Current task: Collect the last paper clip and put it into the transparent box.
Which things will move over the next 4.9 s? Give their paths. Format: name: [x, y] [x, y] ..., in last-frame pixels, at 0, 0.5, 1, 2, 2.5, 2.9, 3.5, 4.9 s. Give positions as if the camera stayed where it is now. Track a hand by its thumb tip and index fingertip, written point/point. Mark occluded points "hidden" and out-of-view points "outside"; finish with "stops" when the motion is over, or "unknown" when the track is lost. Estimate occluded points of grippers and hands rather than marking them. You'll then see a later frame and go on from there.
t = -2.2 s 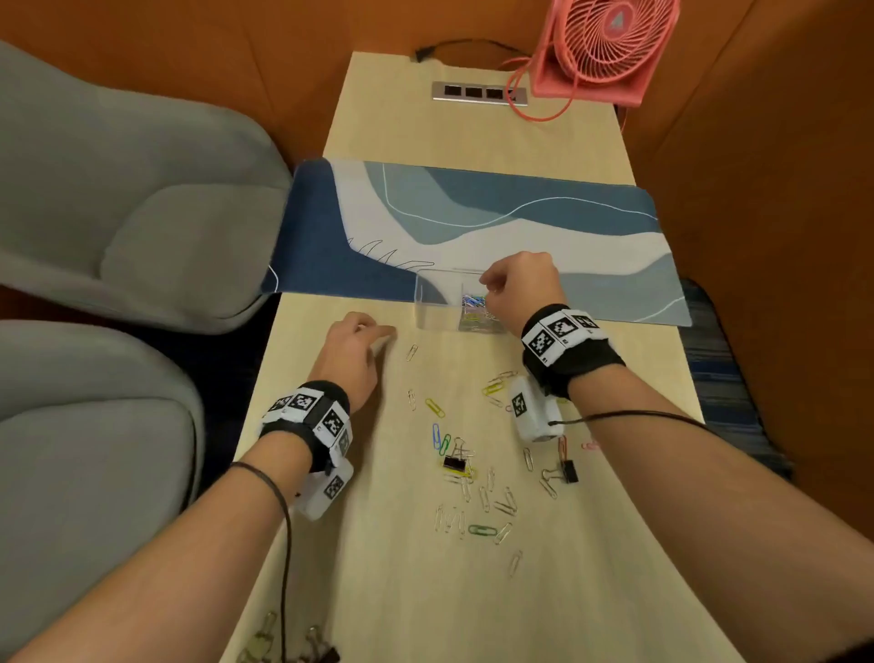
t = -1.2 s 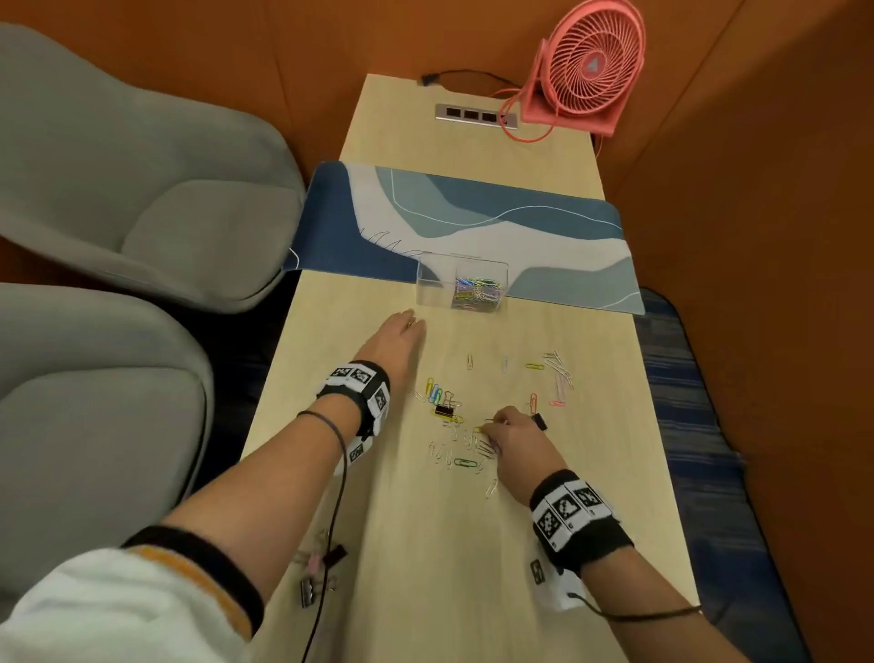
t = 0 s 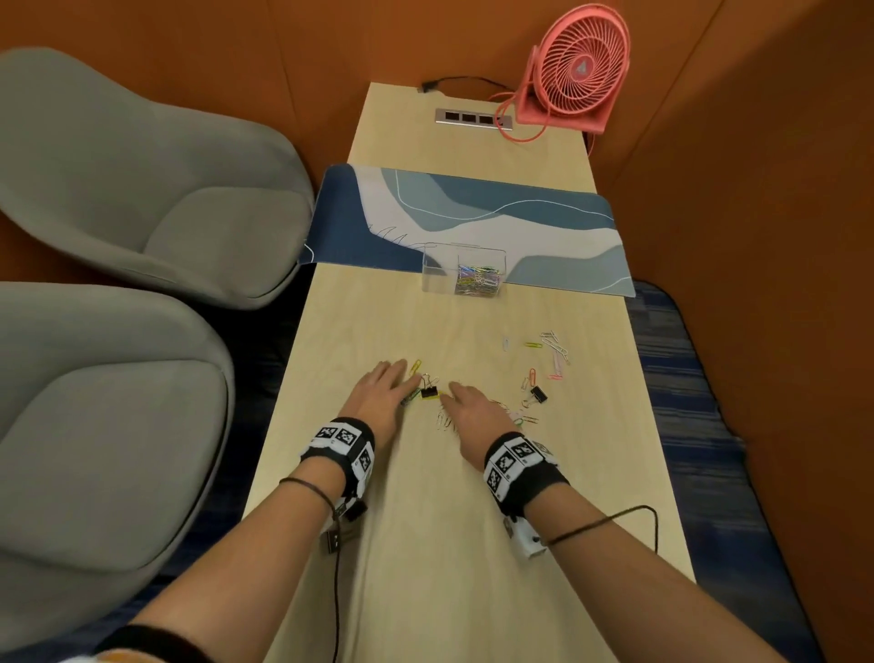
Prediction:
left hand: [384, 408]/[418, 368] [401, 427]/[415, 422] [416, 414]/[427, 390] [412, 403]/[416, 402] [443, 325]/[439, 322] [478, 249]/[477, 246] [442, 259]/[452, 245] [464, 428]/[450, 419]
right hand: [472, 428]/[444, 391] [529, 451]/[513, 422] [485, 440]/[471, 414] [493, 410]/[494, 401] [510, 328]/[513, 322] [515, 248]/[518, 243] [493, 261]/[485, 260] [507, 477]/[493, 464]

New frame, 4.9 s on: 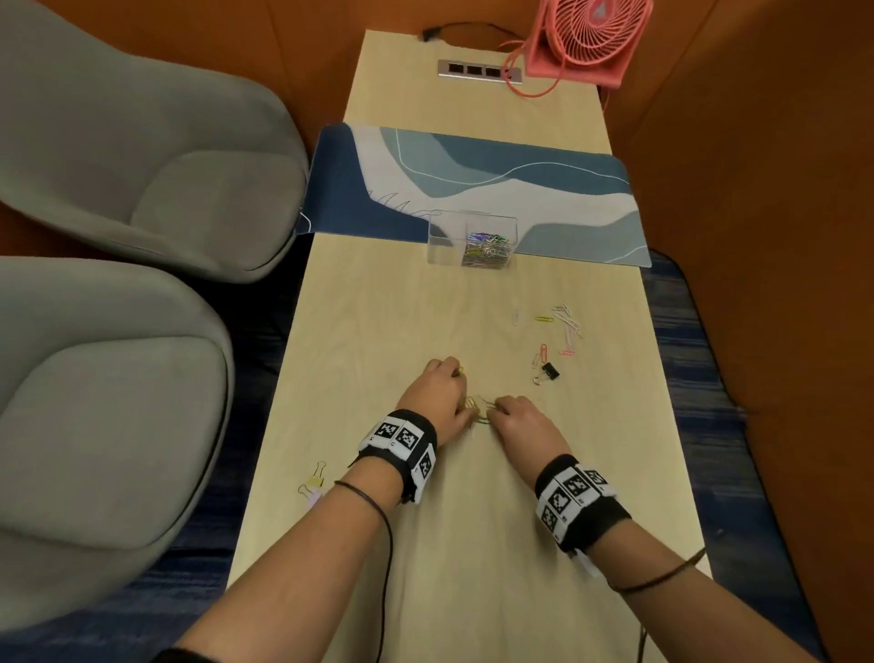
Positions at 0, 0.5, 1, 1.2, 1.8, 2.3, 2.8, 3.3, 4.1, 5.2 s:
black binder clip: [448, 415] [448, 415] [448, 415] [448, 415] [448, 415] [448, 415] [448, 415] [448, 415] [430, 410] [406, 378]
bunch of pink and silver paper clips: hidden hidden [534, 401] [536, 361] [546, 281] [547, 219] hidden hidden hidden hidden
left hand: [474, 407]/[459, 397] [459, 401]/[463, 402] [467, 383]/[468, 373] [461, 334]/[461, 324] [494, 231]/[500, 228] [477, 224]/[492, 212] [443, 257]/[450, 237] [468, 337]/[485, 340] [418, 415]/[420, 412] [393, 391]/[399, 383]
right hand: [518, 456]/[504, 443] [516, 412]/[506, 415] [529, 396]/[530, 386] [533, 351]/[534, 345] [547, 276]/[547, 271] [548, 215]/[551, 209] [506, 227]/[491, 230] [504, 253]/[504, 260] [506, 439]/[481, 420] [473, 437]/[446, 425]

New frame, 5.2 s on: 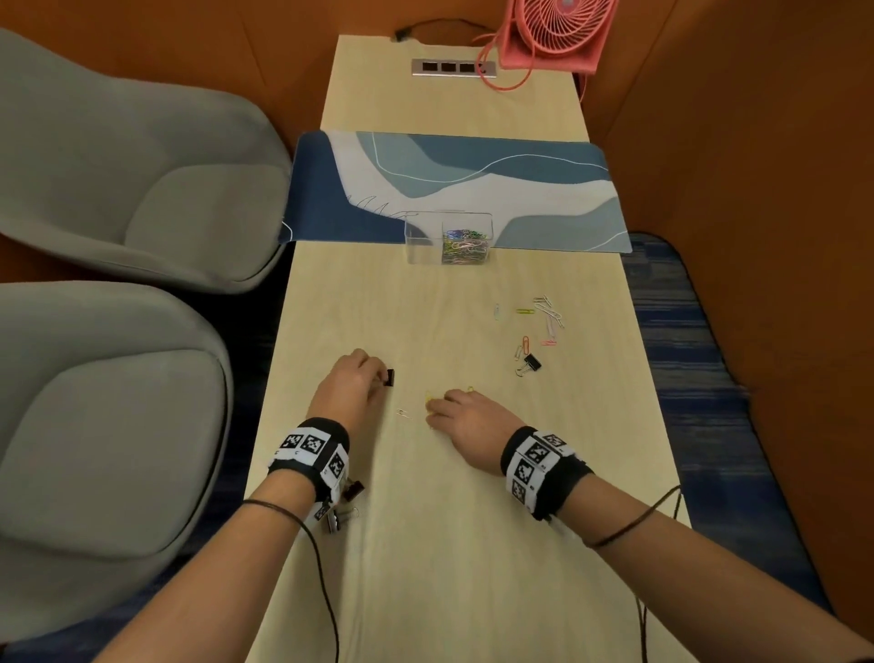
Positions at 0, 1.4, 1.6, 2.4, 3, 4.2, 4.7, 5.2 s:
green paper clip: hidden [478, 418] [478, 421] hidden hidden [476, 228] hidden hidden
yellow paper clip: hidden [481, 397] [479, 394] [463, 416] hidden [481, 414] stops
left hand: [377, 391]/[382, 383] [467, 422]/[476, 387] [471, 429]/[479, 396] [447, 419]/[457, 406] [444, 404]/[445, 400] [457, 227]/[467, 211] [446, 232]/[459, 227] [517, 300]/[557, 280]
right hand: [457, 431]/[431, 421] [506, 423]/[512, 386] [492, 424]/[496, 394] [493, 425]/[482, 423] [491, 400]/[483, 403] [493, 221]/[497, 215] [483, 217]/[470, 216] [584, 307]/[562, 293]

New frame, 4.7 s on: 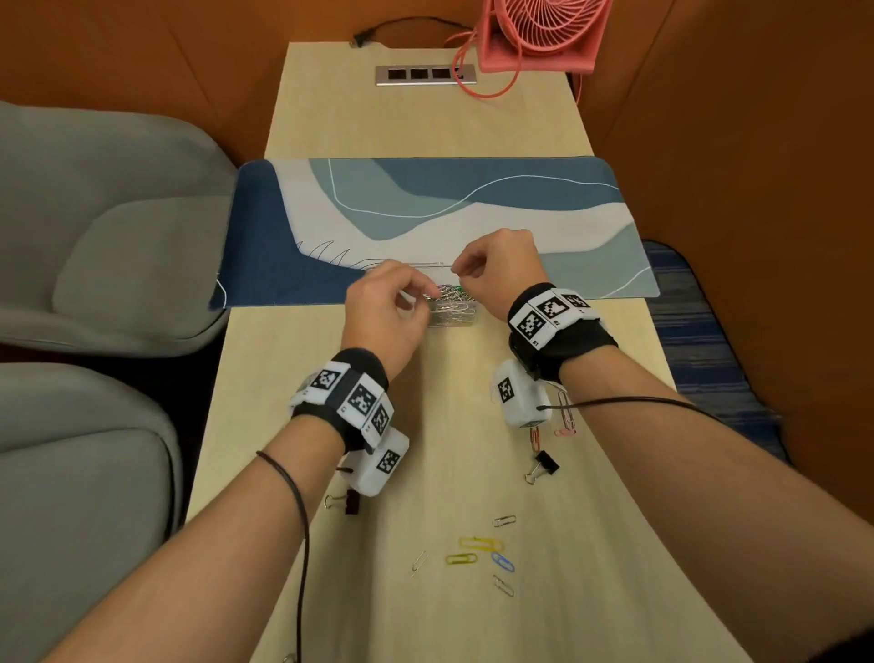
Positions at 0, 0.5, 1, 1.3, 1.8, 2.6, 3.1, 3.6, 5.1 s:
yellow paper clip: [479, 543] [479, 543] [479, 543] [479, 543] [479, 543] [479, 543] [479, 543] [479, 543] [478, 644]
bunch of pale paper clips: [564, 410] [579, 393] [567, 410] [560, 420] [559, 423] [558, 429] [493, 289] [455, 259] hidden
left hand: [418, 302]/[435, 296] [520, 379]/[571, 349] [483, 403]/[517, 374] [516, 425]/[536, 380] [485, 420]/[506, 411] [436, 349]/[441, 355] [441, 292]/[446, 290] [408, 295]/[417, 289] [449, 589]/[481, 540]
right hand: [469, 274]/[451, 273] [609, 382]/[577, 361] [579, 441]/[547, 396] [594, 468]/[566, 442] [584, 434]/[569, 436] [542, 404]/[542, 391] [492, 296]/[492, 275] [450, 262]/[442, 253] [500, 606]/[497, 559]

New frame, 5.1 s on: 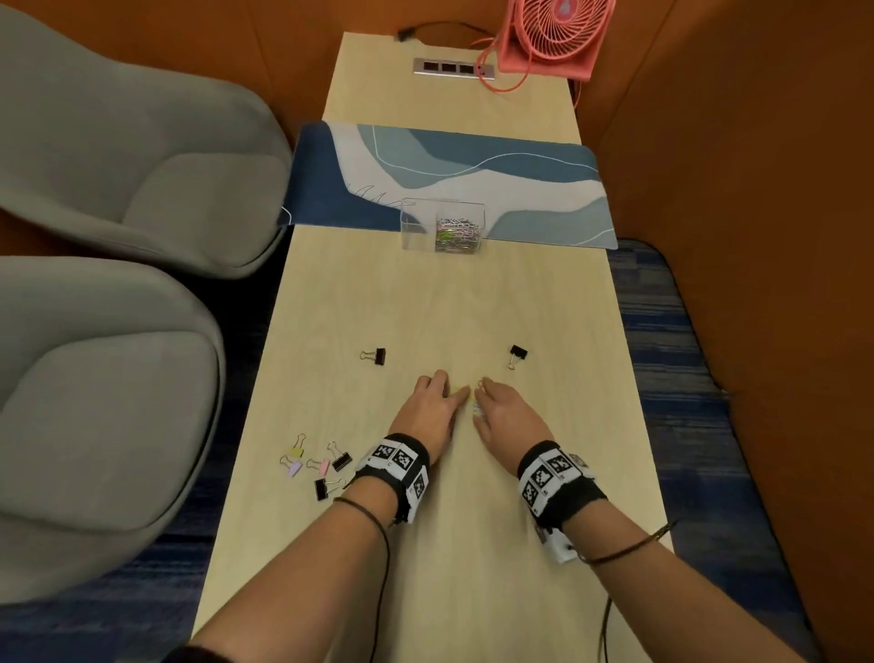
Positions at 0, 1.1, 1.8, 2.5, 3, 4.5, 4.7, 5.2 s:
blue paper clip: hidden hidden [488, 414] [490, 424] hidden [486, 397] [486, 395] [485, 371]
yellow paper clip: [464, 392] [441, 351] [441, 351] [441, 351] [441, 351] [465, 322] [469, 323] [432, 292]
yellow paper clip: hidden [446, 408] [439, 427] [429, 382] [429, 398] [445, 340] [447, 337] [410, 306]
left hand: [444, 409]/[468, 383] [429, 401]/[434, 401] [432, 431]/[437, 424] [428, 384]/[423, 387] [424, 401]/[420, 406] [442, 339]/[443, 346] [445, 339]/[447, 341] [424, 311]/[417, 314]
right hand: [477, 427]/[478, 402] [486, 400]/[474, 402] [500, 417]/[489, 412] [493, 424]/[492, 421] [503, 423]/[498, 427] [492, 404]/[483, 399] [491, 404]/[483, 399] [492, 378]/[484, 375]

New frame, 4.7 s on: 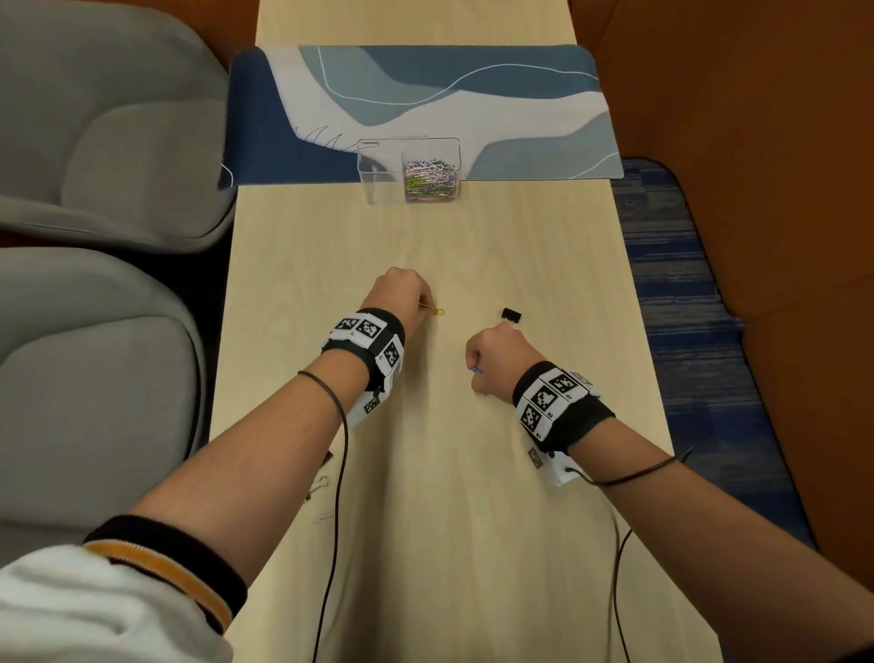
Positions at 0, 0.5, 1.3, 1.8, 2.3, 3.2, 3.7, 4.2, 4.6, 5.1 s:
blue paper clip: [477, 369] [473, 343] hidden hidden hidden hidden hidden hidden hidden hidden
yellow paper clip: [436, 310] [384, 274] [382, 197] [281, 420] [220, 509] [228, 447] [345, 180] [422, 148] [429, 153] hidden
yellow paper clip: [429, 305] [381, 274] [389, 205] [302, 399] [253, 472] [244, 434] [347, 183] [420, 151] [429, 153] hidden
left hand: [425, 309]/[428, 311] [396, 279]/[390, 283] [407, 208]/[402, 211] [323, 397]/[316, 403] [272, 470]/[268, 474] [269, 429]/[263, 433] [370, 189]/[367, 189] [434, 158]/[432, 149] [413, 156]/[427, 140] [372, 188]/[390, 177]
right hand: [483, 379]/[474, 374] [481, 352]/[472, 347] [444, 265]/[433, 254] [359, 515]/[360, 514] [315, 531]/[321, 529] [372, 484]/[378, 493] [463, 194]/[465, 195] [467, 146]/[466, 148] [440, 141]/[442, 147] [419, 140]/[427, 149]

